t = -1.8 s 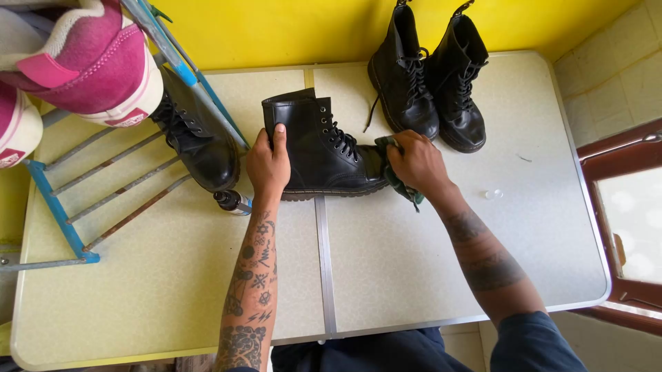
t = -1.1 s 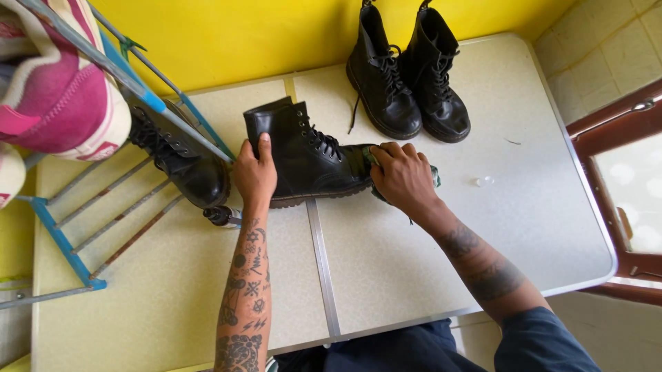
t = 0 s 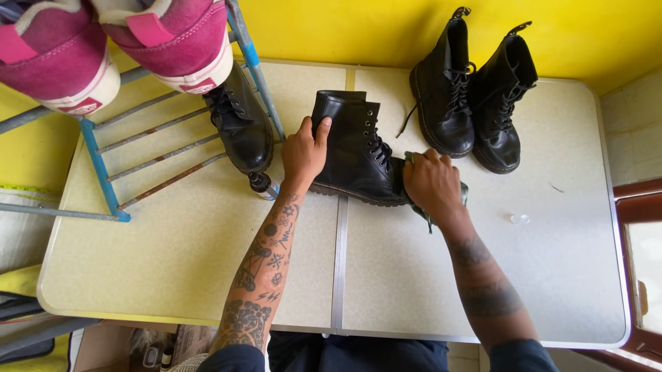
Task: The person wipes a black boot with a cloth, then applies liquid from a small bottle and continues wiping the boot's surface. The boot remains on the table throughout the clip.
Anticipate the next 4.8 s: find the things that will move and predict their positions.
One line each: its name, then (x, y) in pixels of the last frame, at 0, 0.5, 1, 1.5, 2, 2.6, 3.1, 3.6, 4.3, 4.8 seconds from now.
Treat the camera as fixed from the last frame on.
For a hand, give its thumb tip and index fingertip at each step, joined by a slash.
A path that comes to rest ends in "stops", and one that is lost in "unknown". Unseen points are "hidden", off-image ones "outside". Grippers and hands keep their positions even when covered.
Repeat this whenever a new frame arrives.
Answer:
black leather lace-up boot: (356, 157) (354, 158) (343, 147) (351, 151) (355, 150) (351, 156) (358, 148) (346, 158) (355, 144) (355, 147)
dark green patterned cloth: (422, 198) (411, 184) (342, 170) (349, 184) (343, 193) (388, 199) (335, 192) (382, 193) (344, 201) (354, 200)
left hand: (332, 120)/(317, 133) (330, 124)/(315, 135) (312, 152)/(308, 145) (311, 174)/(313, 156) (308, 174)/(314, 163) (307, 180)/(318, 167) (311, 175)/(308, 135) (311, 149)/(310, 144) (327, 159)/(317, 146) (321, 158)/(311, 143)
right hand: (406, 166)/(414, 164) (400, 152)/(408, 156) (344, 179)/(339, 157) (348, 191)/(340, 172) (338, 187)/(338, 171) (385, 172)/(387, 157) (336, 170)/(332, 149) (380, 171)/(382, 157) (342, 180)/(338, 161) (354, 172)/(354, 151)

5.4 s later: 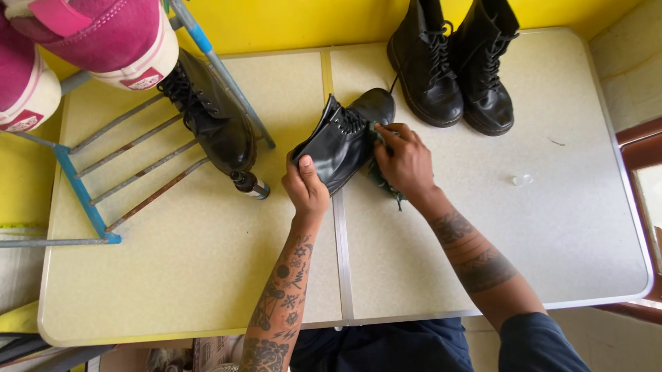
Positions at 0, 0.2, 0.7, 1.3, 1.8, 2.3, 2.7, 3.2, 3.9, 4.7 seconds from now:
black leather lace-up boot: (341, 143) (335, 140) (341, 136) (338, 134) (338, 133) (336, 135) (329, 138) stops
dark green patterned cloth: (381, 167) (368, 174) (351, 182) (335, 188) (346, 178) (349, 191) (362, 162) (358, 170) (366, 165) (358, 173)
left hand: (303, 159)/(311, 157) (295, 159)/(305, 153) (291, 154)/(306, 150) (291, 154)/(305, 141) (282, 149)/(301, 141) (282, 151)/(297, 140) (284, 150)/(295, 141) (286, 154)/(296, 142) (289, 156)/(300, 142) (289, 158)/(300, 146)
right hand: (377, 142)/(375, 126) (363, 152)/(362, 132) (345, 170)/(340, 154) (335, 168)/(331, 147) (344, 170)/(339, 154) (344, 173)/(342, 157) (356, 146)/(347, 134) (356, 153)/(352, 139) (366, 148)/(362, 129) (353, 162)/(347, 144)

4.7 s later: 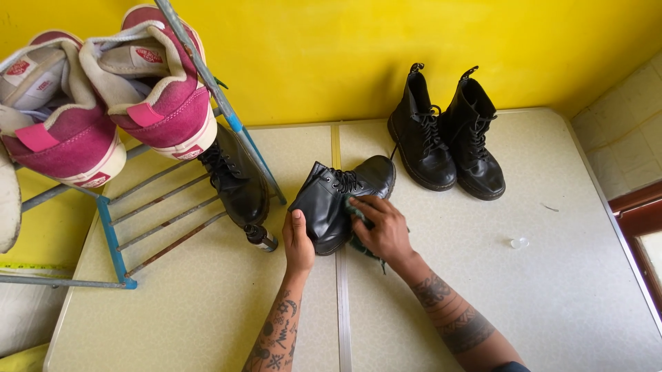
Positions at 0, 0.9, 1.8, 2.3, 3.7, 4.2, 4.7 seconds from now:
dark green patterned cloth: (359, 227) (351, 234) (353, 238) (354, 234) (358, 227) (325, 225) (351, 232)
left hand: (296, 212)/(307, 201) (294, 213)/(304, 202) (297, 215)/(306, 209) (298, 216)/(308, 211) (309, 225)/(284, 203) (295, 224)/(305, 228) (293, 229)/(308, 237)
right hand: (354, 217)/(349, 201) (345, 226)/(340, 211) (348, 223)/(345, 207) (349, 225)/(344, 208) (353, 208)/(352, 192) (324, 224)/(316, 203) (348, 222)/(344, 206)

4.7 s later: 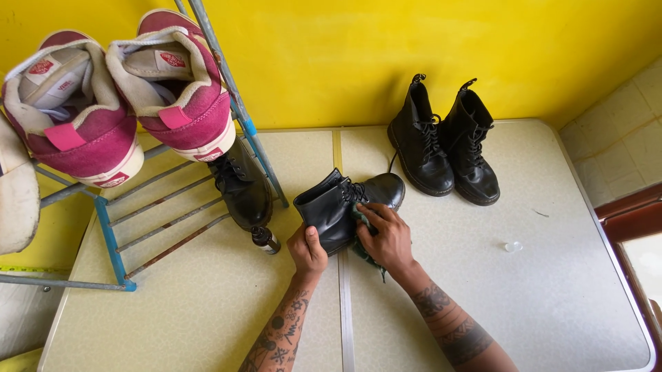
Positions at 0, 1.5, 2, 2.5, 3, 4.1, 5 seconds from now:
black leather lace-up boot: (341, 207) (347, 222) (343, 220) (347, 221) (344, 219) (348, 208) (343, 209)
dark green patterned cloth: (363, 232) (403, 220) (401, 217) (402, 230) (399, 216) (424, 209) (398, 230)
left hand: (306, 228)/(319, 237) (305, 221)/(310, 224) (303, 218)/(305, 225) (305, 216)/(309, 225) (308, 213)/(309, 222) (313, 183)/(306, 201) (310, 178)/(305, 198)
right hand: (360, 222)/(357, 207) (394, 215)/(393, 200) (385, 199)/(387, 194) (396, 227)/(396, 212) (388, 199)/(391, 194) (381, 189)/(390, 191) (383, 197)/(390, 204)

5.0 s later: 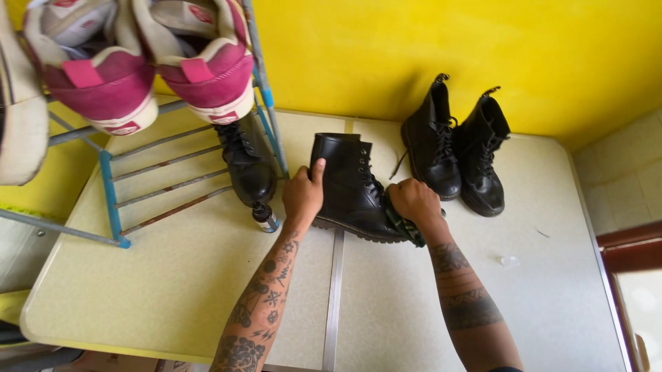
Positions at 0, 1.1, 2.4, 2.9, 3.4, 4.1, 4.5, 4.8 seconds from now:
dark green patterned cloth: (403, 222) (361, 194) (380, 167) (382, 209) (369, 175) (429, 233) (449, 219) (434, 240)
left hand: (323, 159)/(314, 180) (319, 158)/(321, 183) (316, 160)/(319, 182) (320, 162)/(323, 184) (313, 160)/(317, 181) (319, 166)/(318, 186) (316, 177)/(315, 189) (316, 183)/(315, 194)
right hand: (393, 187)/(398, 196) (361, 189)/(360, 182) (329, 162)/(331, 149) (350, 217)/(346, 202) (324, 162)/(325, 150) (419, 205)/(414, 202) (411, 200)/(415, 195) (402, 231)/(397, 213)

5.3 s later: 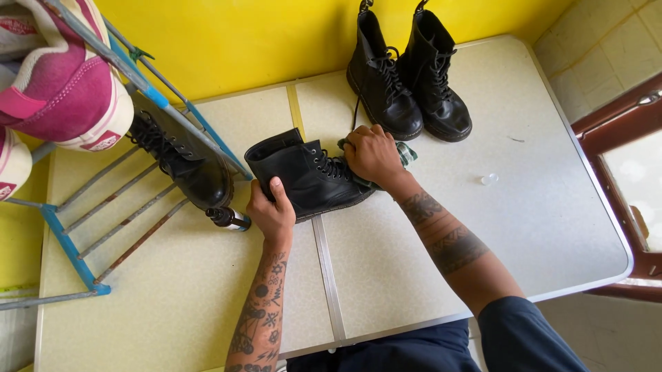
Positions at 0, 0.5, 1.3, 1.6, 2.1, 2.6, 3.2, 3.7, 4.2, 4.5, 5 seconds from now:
black leather lace-up boot: (308, 180) (307, 168) (309, 179) (313, 169) (300, 160) (305, 164) (316, 172) (327, 162) (320, 165) (321, 160) (321, 170)
dark green patterned cloth: (391, 157) (376, 179) (378, 190) (334, 209) (346, 190) (333, 219) (337, 197) (321, 194) (324, 200) (313, 193) (329, 199)
left hand: (272, 177)/(272, 189) (267, 152)/(265, 177) (268, 184)/(273, 194) (272, 184)/(278, 194) (280, 186)/(276, 184) (284, 189)/(282, 184) (305, 218)/(309, 199) (308, 188)/(303, 144) (297, 188)/(299, 142) (294, 185)/(300, 157) (302, 192)/(305, 148)
right hand: (344, 148)/(350, 146) (371, 183)/(364, 169) (380, 161)/(376, 151) (318, 206)/(311, 197) (331, 167)/(337, 149) (319, 199)/(316, 188) (335, 156)/(335, 153) (330, 178)/(326, 153) (327, 188)/(325, 166) (321, 169)/(317, 140) (335, 184)/(334, 165)

